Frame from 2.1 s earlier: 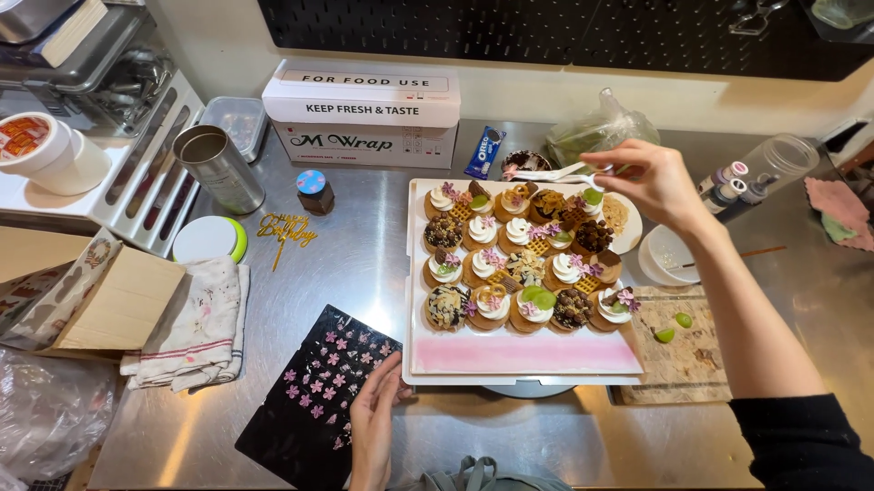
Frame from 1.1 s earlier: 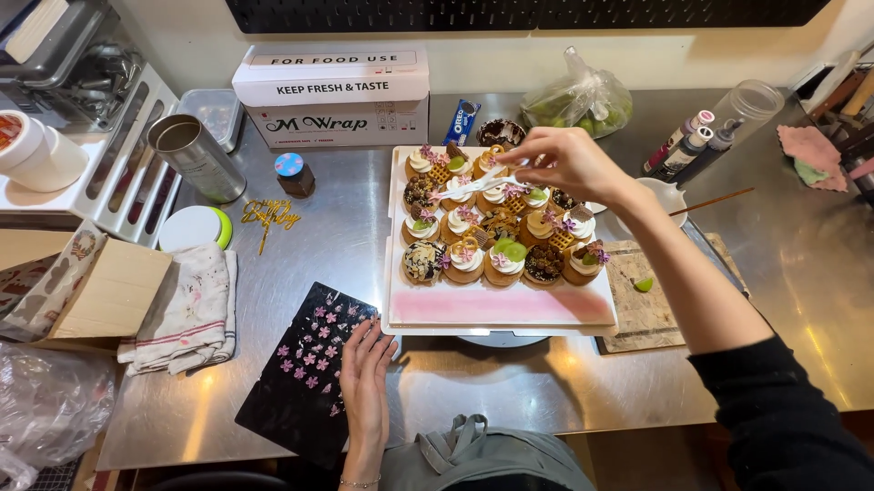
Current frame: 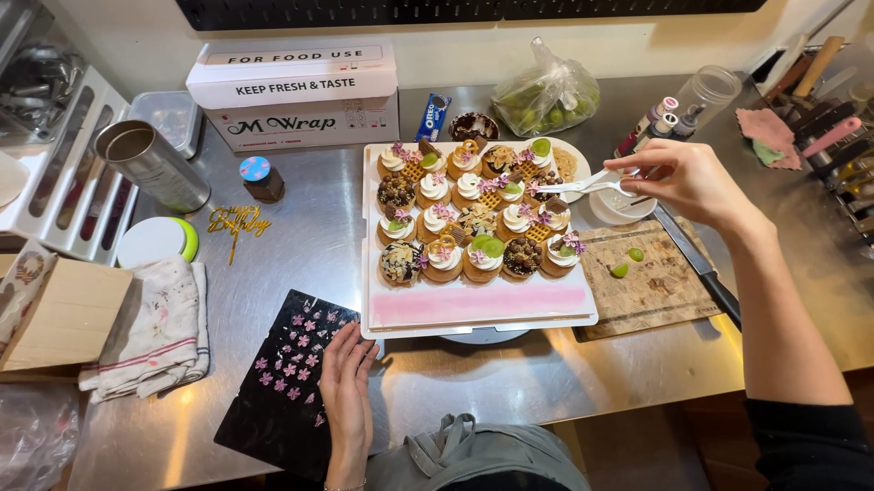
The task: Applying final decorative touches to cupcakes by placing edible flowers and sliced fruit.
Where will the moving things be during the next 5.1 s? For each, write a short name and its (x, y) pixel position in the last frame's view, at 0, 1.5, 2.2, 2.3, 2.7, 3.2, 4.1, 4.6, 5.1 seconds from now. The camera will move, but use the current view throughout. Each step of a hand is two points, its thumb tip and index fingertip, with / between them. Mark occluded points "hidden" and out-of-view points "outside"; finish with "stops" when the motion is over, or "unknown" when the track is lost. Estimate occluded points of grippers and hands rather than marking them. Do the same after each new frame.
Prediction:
white scissor-style tweezers: (584, 185) (609, 211) (594, 207) (591, 208) (594, 208) (675, 169) (559, 364) (563, 350) (563, 350)
left hand: (358, 347)/(352, 325) (350, 352)/(345, 329) (350, 352)/(345, 329) (349, 351)/(345, 330) (354, 353)/(345, 331) (356, 353)/(346, 331) (367, 454)/(367, 422) outside (548, 405)/(566, 390)
right hand: (622, 189)/(606, 167) (641, 214)/(624, 193) (628, 209)/(610, 189) (626, 209)/(609, 188) (631, 214)/(613, 190) (722, 198)/(714, 152) (576, 382)/(581, 367) (583, 438)/(562, 428) outside

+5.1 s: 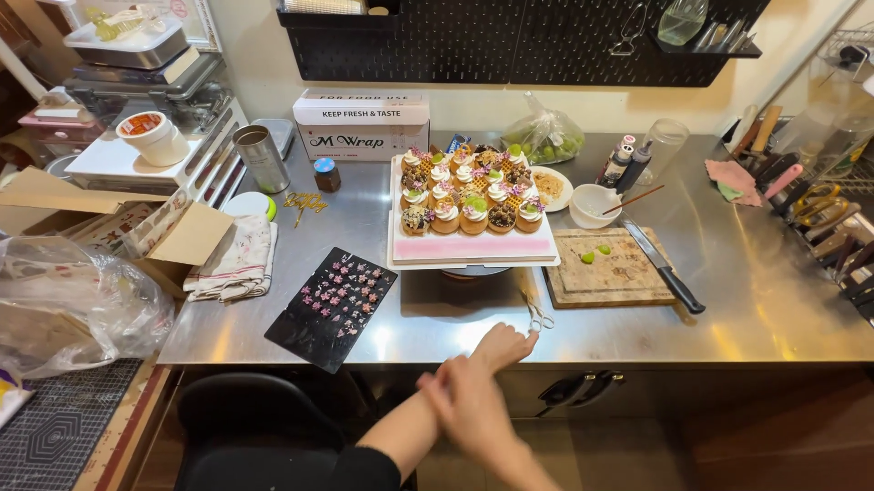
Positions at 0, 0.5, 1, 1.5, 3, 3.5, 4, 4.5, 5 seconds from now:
white scissor-style tweezers: (535, 312) (535, 312) (535, 312) (535, 312) (531, 312) (375, 316) (368, 311) (365, 310) (376, 300)
left hand: (516, 341)/(531, 331) (517, 322)/(524, 329) (593, 455)/(659, 455) unknown
right hand: (425, 380)/(443, 386) (430, 324)/(437, 333) (429, 323)/(439, 341) (437, 312)/(431, 305) (536, 315)/(539, 308) (392, 323)/(395, 315) (385, 316)/(384, 301) (381, 314)/(379, 301) (398, 303)/(394, 289)

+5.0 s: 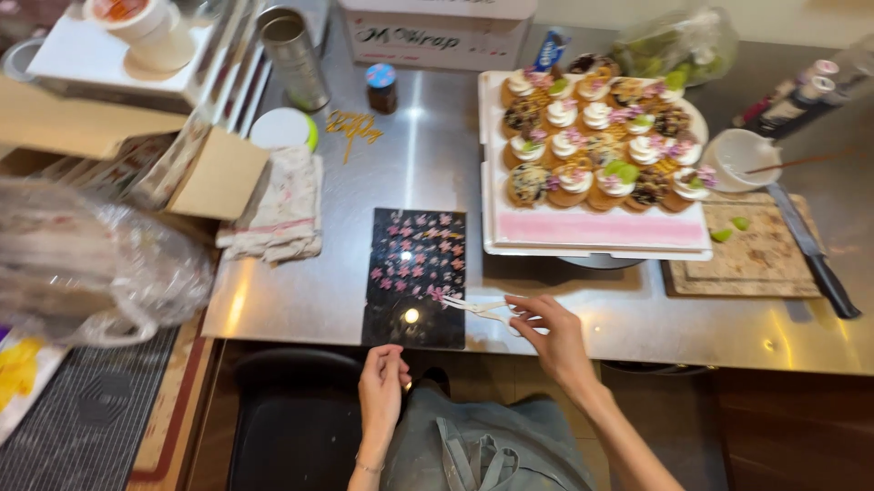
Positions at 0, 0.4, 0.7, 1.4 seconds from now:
white scissor-style tweezers: (481, 310) (738, 200) (754, 151) (731, 138)
small pink edible flower: (437, 293) (689, 183) (713, 144) (701, 131)
left hand: (395, 352)/(405, 351) (469, 271)/(465, 254) (489, 249)/(491, 239) (487, 252)/(492, 241)
right hand: (513, 320)/(508, 300) (776, 227)/(787, 199) (792, 159)/(782, 135) (762, 142)/(747, 124)

